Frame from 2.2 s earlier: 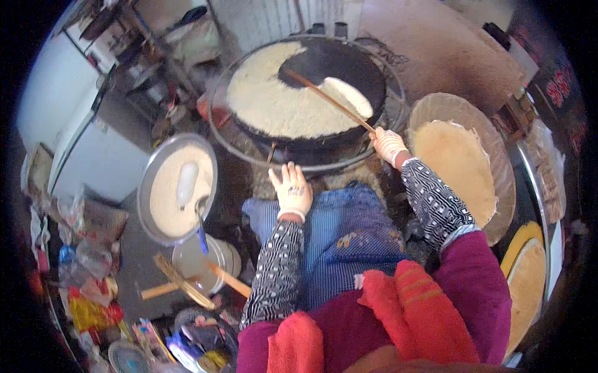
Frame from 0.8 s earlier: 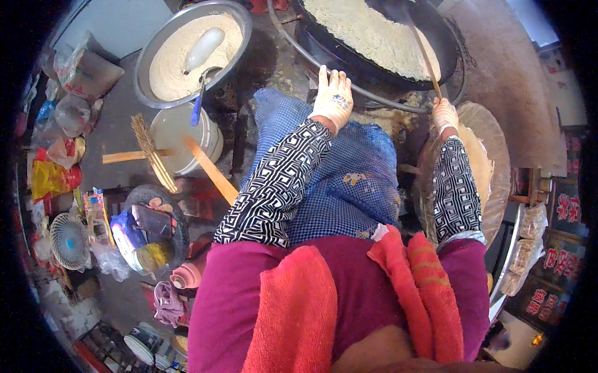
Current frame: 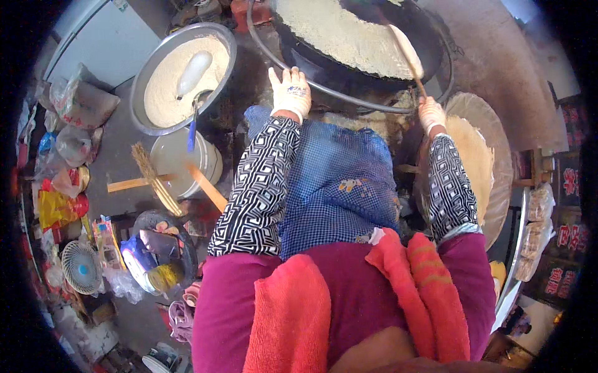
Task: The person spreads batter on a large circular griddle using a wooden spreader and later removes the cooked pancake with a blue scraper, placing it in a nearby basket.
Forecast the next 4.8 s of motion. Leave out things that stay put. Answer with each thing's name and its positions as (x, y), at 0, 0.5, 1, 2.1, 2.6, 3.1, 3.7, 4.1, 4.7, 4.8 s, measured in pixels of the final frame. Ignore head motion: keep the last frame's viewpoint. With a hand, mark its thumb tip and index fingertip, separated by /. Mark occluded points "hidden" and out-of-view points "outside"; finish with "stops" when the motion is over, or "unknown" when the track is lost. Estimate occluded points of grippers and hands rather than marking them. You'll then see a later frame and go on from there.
narrow wooden spreader stick: (406, 58) (387, 54) (406, 56) (376, 61) (394, 53) (414, 66) (415, 67) (410, 64) (413, 76) (387, 59)
large round griddle with metal ring: (355, 34) (353, 29) (369, 36) (360, 32) (352, 37) (358, 46) (361, 47) (358, 48) (363, 44) (364, 43)
left hand: (303, 88)/(298, 72) (330, 111)/(326, 89) (316, 108)/(312, 85) (322, 101)/(316, 79) (335, 112)/(335, 94) (321, 97)/(318, 83) (302, 89)/(292, 71) (336, 112)/(334, 94) (314, 108)/(310, 86) (309, 106)/(304, 84)
right hand: (420, 97)/(425, 102) (411, 100)/(415, 105) (419, 101)/(421, 105) (408, 107)/(412, 111) (414, 105)/(420, 110) (425, 105)/(430, 110) (424, 103)/(429, 109) (422, 100)/(427, 106) (418, 103)/(420, 108) (414, 104)/(417, 107)

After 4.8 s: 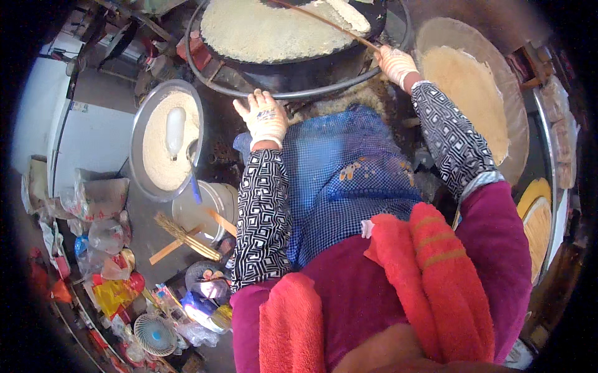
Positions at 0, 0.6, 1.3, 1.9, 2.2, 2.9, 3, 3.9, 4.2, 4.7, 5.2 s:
narrow wooden spreader stick: (329, 23) (326, 29) (342, 16) (323, 32) (317, 29) (338, 39) (330, 29) (322, 20) (329, 20) (329, 15) (329, 13)
large round griddle with metal ring: (294, 22) (292, 11) (293, 10) (289, 8) (288, 12) (291, 11) (290, 12) (290, 18) (287, 16) (288, 19) (293, 11)
left hand: (279, 109)/(264, 91) (290, 101)/(280, 91) (292, 105)/(278, 90) (305, 101)/(295, 83) (315, 104)/(306, 85) (308, 110)/(297, 92) (301, 111)/(290, 94) (255, 108)/(245, 94) (295, 113)/(279, 97) (275, 111)/(261, 94) (255, 108)/(245, 94)
right hand: (381, 51)/(387, 53) (375, 61)/(381, 64) (382, 52)/(389, 54) (380, 61)/(387, 64) (375, 64)/(383, 66) (398, 76)/(405, 77) (387, 61)/(394, 62) (377, 55)/(386, 57) (379, 51)/(388, 55) (378, 44)/(387, 46) (383, 41)/(392, 43)

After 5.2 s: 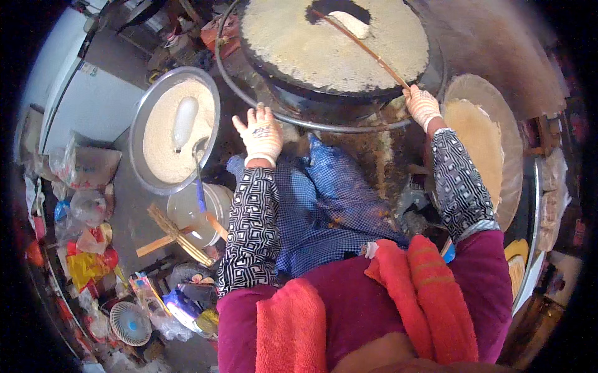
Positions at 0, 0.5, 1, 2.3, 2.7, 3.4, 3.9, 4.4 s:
narrow wooden spreader stick: (364, 48) (396, 54) (399, 55) (403, 68) (388, 80) (392, 82) (379, 80) (396, 83)
large round griddle with metal ring: (334, 39) (351, 37) (350, 42) (370, 53) (362, 60) (362, 66) stops
left hand: (273, 126)/(266, 109) (274, 110)/(264, 99) (346, 150)/(339, 129) (349, 163)/(341, 140) (305, 148)/(294, 130) (330, 157)/(327, 137) (304, 155)/(298, 135) (325, 154)/(320, 141)
right hand: (407, 89)/(414, 92) (429, 105)/(435, 108) (429, 105)/(434, 109) (427, 115)/(430, 118) (421, 126)/(423, 130) (420, 128)/(423, 130) (416, 129)/(418, 130) (416, 124)/(417, 128)

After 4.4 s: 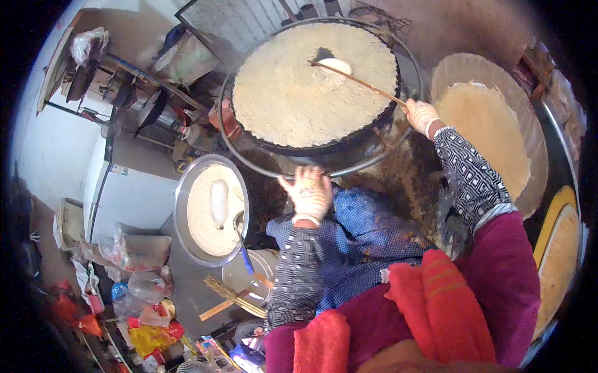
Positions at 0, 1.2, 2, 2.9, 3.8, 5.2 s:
narrow wooden spreader stick: (362, 83) (365, 88) (344, 86) (332, 97) (318, 104) (308, 114)
metal ladle with blue handle: (242, 242) (242, 242) (242, 242) (242, 242) (237, 244) (257, 120)
left hand: (322, 182)/(313, 172) (347, 184)/(338, 173) (259, 177)/(259, 175) (374, 199)/(364, 177) (251, 263)/(241, 259) (272, 138)/(278, 141)
right hand: (402, 109)/(407, 113) (412, 117)/(417, 116) (388, 111)/(400, 113) (357, 138)/(353, 132) (340, 140)/(337, 130) (347, 166)/(342, 156)

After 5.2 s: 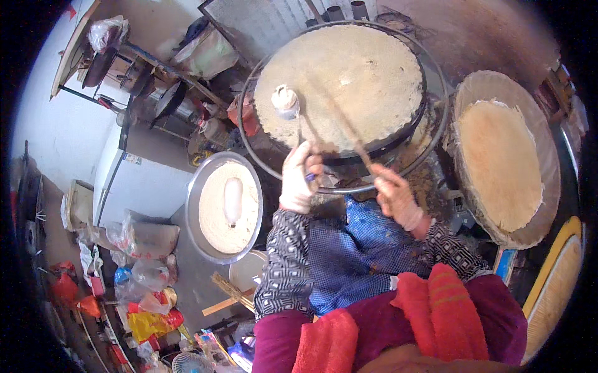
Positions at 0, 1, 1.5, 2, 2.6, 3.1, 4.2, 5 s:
narrow wooden spreader stick: (344, 124) (354, 110) (318, 132) (333, 131) (386, 98) (338, 103) (354, 111) (355, 124)
metal ladle with blue handle: (298, 129) (252, 227) stops
left hand: (307, 146)/(312, 148) (248, 245)/(238, 239) (272, 191)/(268, 175) (328, 189)/(323, 185) (298, 189)/(291, 170) (352, 192)/(346, 185) (366, 192)/(358, 181) (391, 189)/(383, 175)
right hand: (378, 181)/(373, 169) (381, 157)/(377, 146) (354, 176)/(350, 161) (370, 181)/(365, 167) (409, 142)/(407, 132) (373, 150)/(367, 140) (399, 148)/(390, 130) (401, 172)/(396, 154)

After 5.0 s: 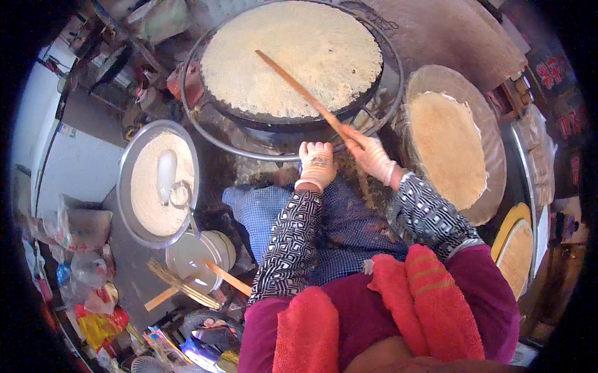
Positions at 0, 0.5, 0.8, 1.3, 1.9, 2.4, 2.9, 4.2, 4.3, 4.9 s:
narrow wooden spreader stick: (305, 94) (334, 75) (276, 115) (304, 76) (365, 40) (366, 48) (237, 188) (210, 276) (210, 276) hidden
large round griddle with metal ring: (292, 63) (294, 65) (291, 64) (289, 70) (289, 76) (293, 72) (278, 68) stops
wide curved wooden spreader: (230, 279) (230, 279) (230, 279) (230, 279) (230, 279) (230, 279) (230, 279) (184, 155) (231, 110) (353, 120)
left hand: (335, 162)/(327, 148) (291, 163)/(284, 155) (259, 157)/(253, 141) (326, 161)/(322, 152) (220, 152)/(221, 150) (199, 130)/(201, 132) (336, 234)/(329, 220) (276, 257)/(252, 235) (286, 226)/(256, 194) (347, 113)/(337, 87)
right hand: (349, 144)/(344, 126) (359, 119)/(355, 110) (325, 154)/(317, 143) (356, 111)/(345, 96) (391, 75)/(386, 65) (389, 86)/(388, 72) (338, 224)/(329, 227) (357, 228)/(342, 215) (340, 222)/(332, 204) (379, 182)/(373, 168)

